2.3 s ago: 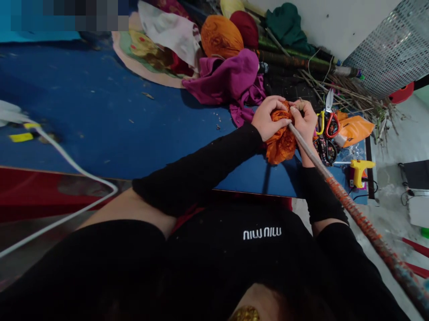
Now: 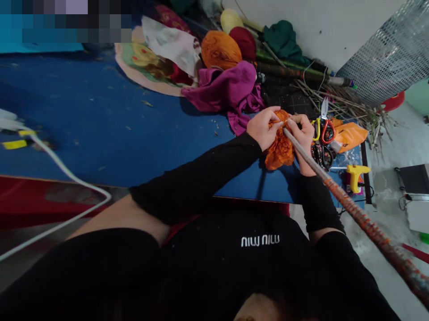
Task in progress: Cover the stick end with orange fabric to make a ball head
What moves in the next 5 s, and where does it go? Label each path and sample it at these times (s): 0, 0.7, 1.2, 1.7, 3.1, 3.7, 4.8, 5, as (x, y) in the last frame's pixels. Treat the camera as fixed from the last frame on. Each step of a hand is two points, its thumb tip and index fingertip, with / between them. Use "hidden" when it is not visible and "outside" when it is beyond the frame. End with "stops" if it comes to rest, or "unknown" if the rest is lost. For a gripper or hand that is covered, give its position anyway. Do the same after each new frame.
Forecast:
stick with orange fabric ball head: (283, 136) (282, 136) (283, 134) (277, 134) (275, 128) (274, 122) (270, 128) (271, 129)
left hand: (276, 123)/(278, 122) (275, 125)/(276, 124) (276, 121)/(277, 121) (277, 126)/(269, 107) (264, 146)/(257, 146) (279, 143)/(281, 142) (266, 135)/(270, 135) (259, 130)/(262, 131)

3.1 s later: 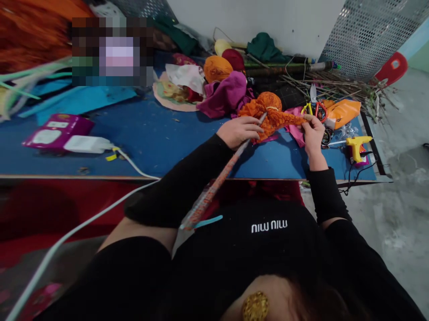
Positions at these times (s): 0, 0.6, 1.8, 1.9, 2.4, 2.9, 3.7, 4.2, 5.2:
stick with orange fabric ball head: (267, 117) (265, 112) (264, 118) (264, 119) (262, 120) (262, 119) (257, 118) (267, 127) (264, 126)
scissors with yellow and red handles: (314, 105) (314, 105) (314, 105) (314, 105) (313, 101) (333, 107) (264, 111) (295, 125) (290, 182)
left hand: (259, 131)/(256, 135) (275, 130)/(277, 130) (261, 125)/(266, 125) (255, 122)/(257, 122) (249, 135)/(255, 133) (260, 137)/(266, 134) (251, 108)/(247, 112) (260, 117)/(251, 118) (271, 151)/(270, 151)
right hand: (301, 120)/(301, 117) (295, 133)/(296, 127) (299, 134)/(302, 126) (313, 136)/(318, 130) (311, 113)/(318, 102) (327, 118)/(330, 107) (263, 122)/(269, 109) (293, 130)/(297, 125) (292, 178)/(277, 183)

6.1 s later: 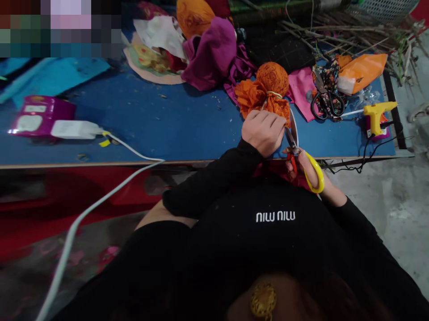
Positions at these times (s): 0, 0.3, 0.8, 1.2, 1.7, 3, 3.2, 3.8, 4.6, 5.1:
scissors with yellow and red handles: (298, 155) (298, 154) (299, 154) (303, 157) (296, 146) (297, 131) (300, 129) (299, 138) (299, 136) (281, 136)
left hand: (281, 124)/(282, 126) (284, 125)/(284, 129) (280, 124)/(282, 127) (272, 117)/(275, 117) (277, 127)/(280, 128) (254, 107)/(250, 110) (237, 101)/(229, 90) (258, 97)/(255, 104) (259, 103)/(257, 100) (260, 98)/(254, 107)
right hand: (300, 149)/(285, 154) (298, 146)/(286, 155) (300, 147)/(286, 156) (306, 150)/(289, 158) (296, 135)/(282, 149) (287, 123)/(299, 141) (294, 118)/(299, 140) (298, 128)/(292, 150) (301, 123)/(290, 145) (288, 119)/(267, 141)

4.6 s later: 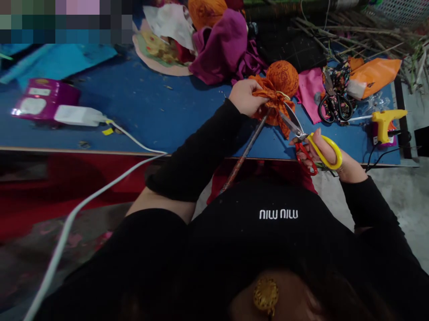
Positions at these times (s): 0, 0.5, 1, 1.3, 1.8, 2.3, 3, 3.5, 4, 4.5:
stick with orange fabric ball head: (276, 96) (274, 96) (272, 96) (270, 97) (269, 96) (271, 98) (271, 99) stops
scissors with yellow and red handles: (305, 139) (286, 138) (283, 134) (289, 133) (290, 127) (292, 131) (292, 126) (291, 128) (323, 125) (324, 123)
small orange fabric scrap: hidden hidden hidden hidden hidden hidden hidden hidden (232, 69) (238, 37)
left hand: (266, 102)/(264, 99) (267, 97)/(260, 106) (264, 100)/(259, 108) (260, 107)/(253, 115) (260, 111)/(258, 116) (264, 112)/(260, 107) (256, 118)/(260, 115) (256, 119)/(259, 116) (236, 71)/(230, 82) (255, 32)/(243, 53)
right hand: (309, 126)/(294, 148) (294, 121)/(272, 142) (291, 115)/(268, 135) (288, 116)/(279, 139) (283, 118)/(283, 137) (283, 125)/(287, 140) (293, 111)/(287, 139) (286, 119)/(283, 139) (352, 111)/(307, 130) (338, 116)/(306, 118)

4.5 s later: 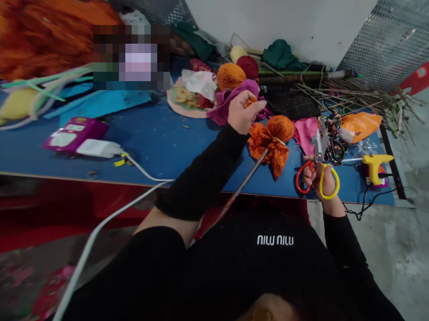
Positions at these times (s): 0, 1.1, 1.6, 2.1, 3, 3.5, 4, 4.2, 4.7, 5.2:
stick with orange fabric ball head: (271, 143) (275, 140) (274, 129) (275, 143) (271, 138) (265, 142) (262, 133) (260, 132) (260, 134) (258, 129)
scissors with yellow and red handles: (319, 164) (317, 161) (317, 150) (310, 150) (283, 152) (297, 118) (313, 127) (306, 142) (298, 157) (285, 149)
small orange fabric scrap: (251, 103) (296, 102) stops
left hand: (264, 96)/(253, 107) (269, 155)/(266, 152) (267, 120)/(275, 139) (270, 154)/(270, 128) (257, 118)/(253, 118) (257, 128)/(247, 104) (258, 119)/(253, 118) (256, 115)/(252, 116) (264, 149)/(250, 141) (241, 143)/(244, 138)
right hand: (331, 161)/(304, 158) (299, 166)/(306, 153) (287, 161)/(307, 143) (283, 158)/(299, 143) (282, 164)/(288, 145) (286, 127)/(291, 109) (294, 127)/(303, 119) (299, 141)/(297, 135) (298, 162)/(287, 153) (278, 145)/(277, 156)

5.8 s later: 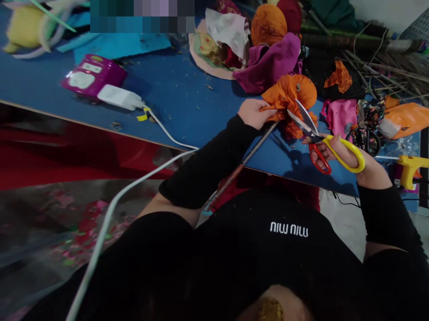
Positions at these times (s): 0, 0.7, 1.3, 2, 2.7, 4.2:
scissors with yellow and red handles: (320, 139) (314, 132) (315, 131) (317, 131) (315, 129) (317, 132)
left hand: (274, 111)/(272, 115) (278, 116)/(275, 120) (276, 129)/(280, 126) (279, 117)/(278, 126) (278, 120)/(277, 119) (279, 130)/(277, 131)
right hand: (326, 135)/(305, 150) (307, 134)/(311, 145) (305, 138)/(309, 133) (308, 140)/(310, 137) (304, 139)/(313, 138) (308, 142)/(312, 131)

